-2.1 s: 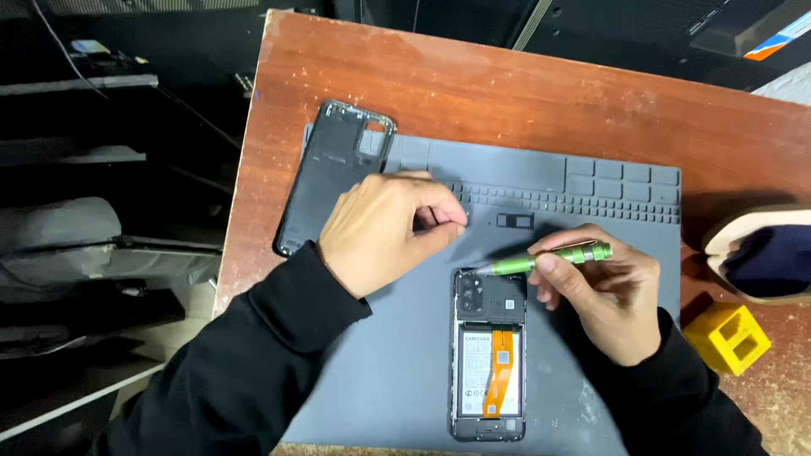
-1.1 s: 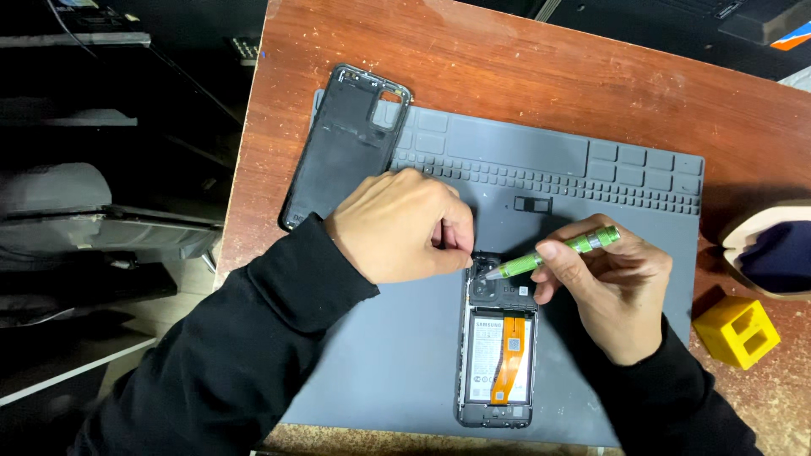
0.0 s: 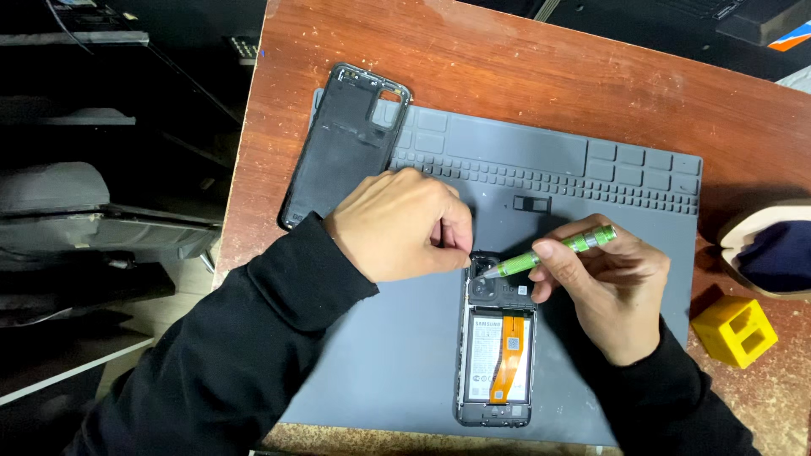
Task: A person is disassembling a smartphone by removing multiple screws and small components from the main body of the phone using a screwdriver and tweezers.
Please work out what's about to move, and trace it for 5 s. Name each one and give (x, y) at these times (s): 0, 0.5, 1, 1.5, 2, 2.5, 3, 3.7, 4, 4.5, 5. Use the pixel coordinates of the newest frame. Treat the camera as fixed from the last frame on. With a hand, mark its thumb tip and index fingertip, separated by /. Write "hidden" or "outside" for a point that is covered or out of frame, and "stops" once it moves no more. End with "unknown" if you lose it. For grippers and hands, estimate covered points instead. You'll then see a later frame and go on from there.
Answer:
green precision screwdriver: (547, 255) (550, 268) (541, 271) (532, 279) (487, 284) (474, 285) (479, 286) (487, 282) (505, 283) stops
left hand: (454, 253)/(456, 256) (451, 261)/(458, 260) (457, 266)/(456, 259) stops
right hand: (538, 246)/(545, 253) (528, 267)/(541, 268) (517, 268)/(535, 269) (501, 280)/(526, 275) (489, 257)/(539, 274) (485, 284)/(527, 293) (487, 288)/(536, 287) (499, 286)/(532, 282) (506, 295)/(513, 273) (511, 294)/(513, 287) (496, 292)/(521, 292)

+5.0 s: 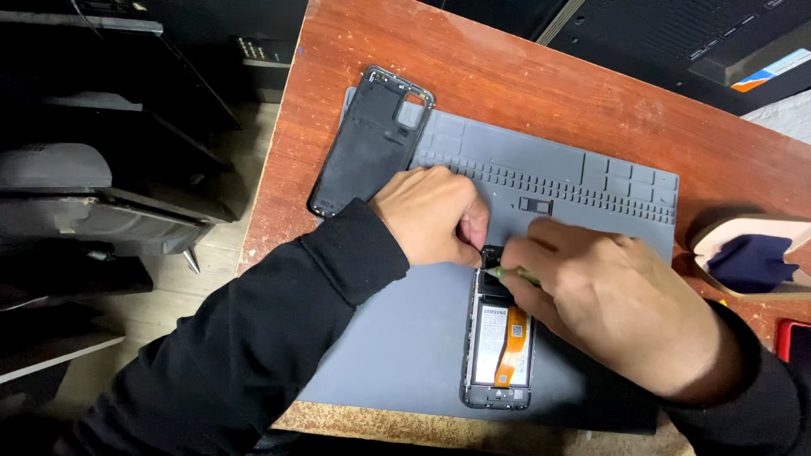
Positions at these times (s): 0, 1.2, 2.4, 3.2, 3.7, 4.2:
green precision screwdriver: (520, 274) (543, 267) (569, 224) (588, 275) (563, 308) (561, 307)
left hand: (470, 257)/(472, 249) (470, 260)/(473, 249) (480, 199)/(484, 201) (478, 215)/(484, 221) (477, 274)/(473, 272) (473, 276)/(474, 272)
right hand: (514, 277)/(536, 277) (518, 271)/(540, 270) (560, 233)/(556, 217) (577, 282)/(575, 269) (558, 312)/(555, 305) (552, 313)/(553, 306)

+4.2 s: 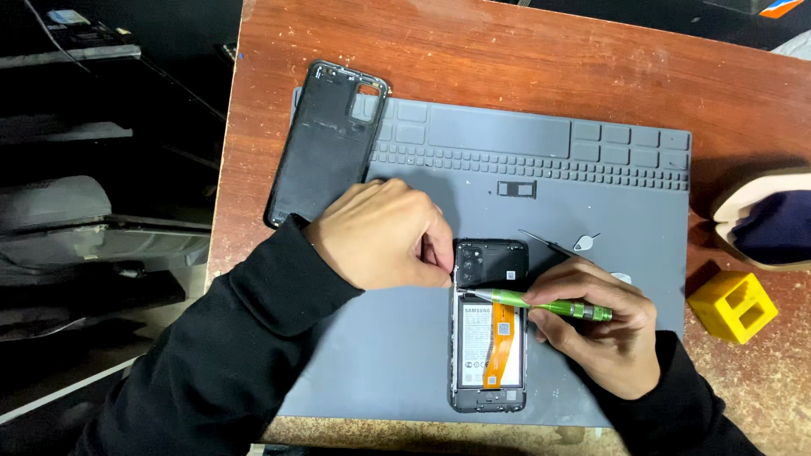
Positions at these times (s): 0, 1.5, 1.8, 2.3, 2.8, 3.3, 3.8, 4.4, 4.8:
green precision screwdriver: (539, 303) (476, 298) (471, 302) (471, 301) (469, 302) (471, 295) (482, 296) (457, 297) (463, 297)
right hand: (529, 309)/(529, 303) (496, 311)/(516, 304) (490, 307)/(522, 316) (493, 316)/(508, 319) (496, 310)/(507, 320) (475, 297)/(517, 299) (481, 304)/(503, 299) (462, 304)/(515, 321) (477, 306)/(501, 309)

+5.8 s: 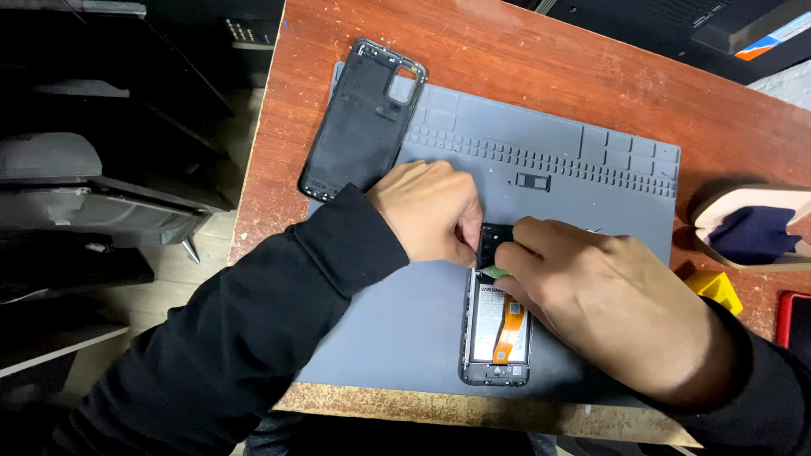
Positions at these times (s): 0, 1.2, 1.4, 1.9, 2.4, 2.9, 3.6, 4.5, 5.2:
green precision screwdriver: (498, 271) (613, 195) (615, 189) (597, 188) (597, 194) (634, 279) (620, 307) (616, 308) (612, 308)
left hand: (464, 255)/(467, 250) (467, 251)/(469, 253) (473, 255)/(475, 249) (474, 246)/(473, 250) (474, 250)/(473, 249) (473, 250)/(469, 253) (522, 263)/(525, 255) (537, 252)/(526, 269) (545, 250)/(532, 265)
right hand: (507, 280)/(537, 281) (608, 205)/(621, 184) (599, 197)/(602, 179) (582, 194)/(583, 182) (582, 199)/(583, 186) (620, 286)/(622, 273) (609, 314)/(615, 306) (603, 312)/(608, 305) (599, 314)/(602, 305)

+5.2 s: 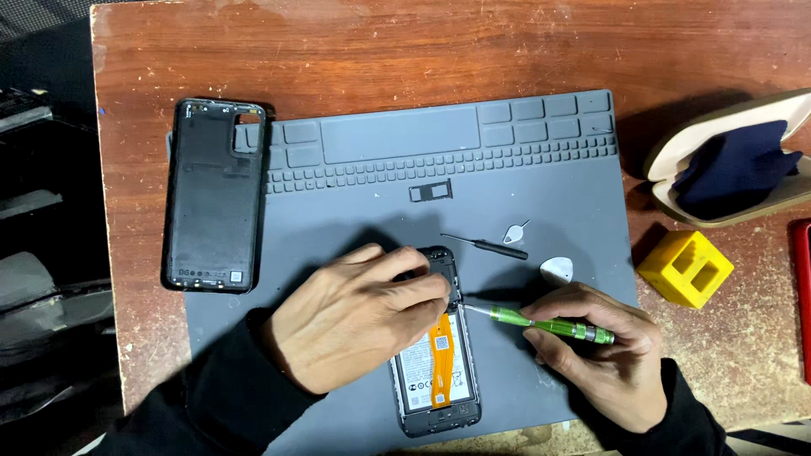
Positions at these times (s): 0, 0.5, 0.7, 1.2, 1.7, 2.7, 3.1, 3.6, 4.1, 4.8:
green precision screwdriver: (542, 323) (541, 319) (541, 317) (541, 318) (533, 320) (484, 316) (470, 308) (511, 299) (538, 211) (528, 209)
left hand: (432, 286)/(422, 306) (433, 290)/(421, 310) (438, 288)/(421, 309) (431, 287)/(422, 309) (428, 292)/(416, 314) (435, 305)/(407, 321) (432, 296)/(402, 322) (419, 284)/(402, 320) (425, 284)/(405, 319) (429, 293)/(411, 316)
right hand: (528, 333)/(530, 321) (529, 332)/(529, 316) (530, 330)/(530, 314) (531, 331)/(530, 314) (528, 331)/(526, 317) (492, 339)/(491, 314) (476, 316)/(507, 308) (501, 303)/(516, 292) (541, 218)/(551, 209) (512, 273)/(518, 263)

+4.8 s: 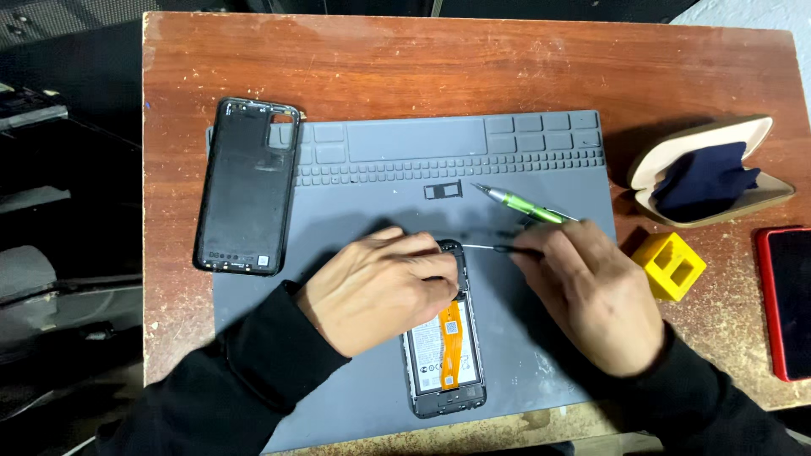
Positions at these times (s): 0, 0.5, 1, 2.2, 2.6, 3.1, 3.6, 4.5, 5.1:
small black screwdriver: (504, 248) (498, 288) (492, 288) (475, 292) (472, 290) (470, 293) (475, 291) (475, 293) (468, 295)
left hand: (443, 278)/(427, 298) (443, 278)/(422, 299) (445, 284)/(424, 300) (443, 295)/(414, 307) (440, 289)/(415, 307) (437, 280)/(409, 307) stops
right hand: (518, 259)/(524, 250) (515, 296)/(502, 278) (507, 296)/(497, 276) (489, 302)/(500, 310) (497, 300)/(497, 309) (470, 301)/(500, 302) (474, 303)/(490, 295) (478, 300)/(496, 308) (466, 300)/(498, 302)

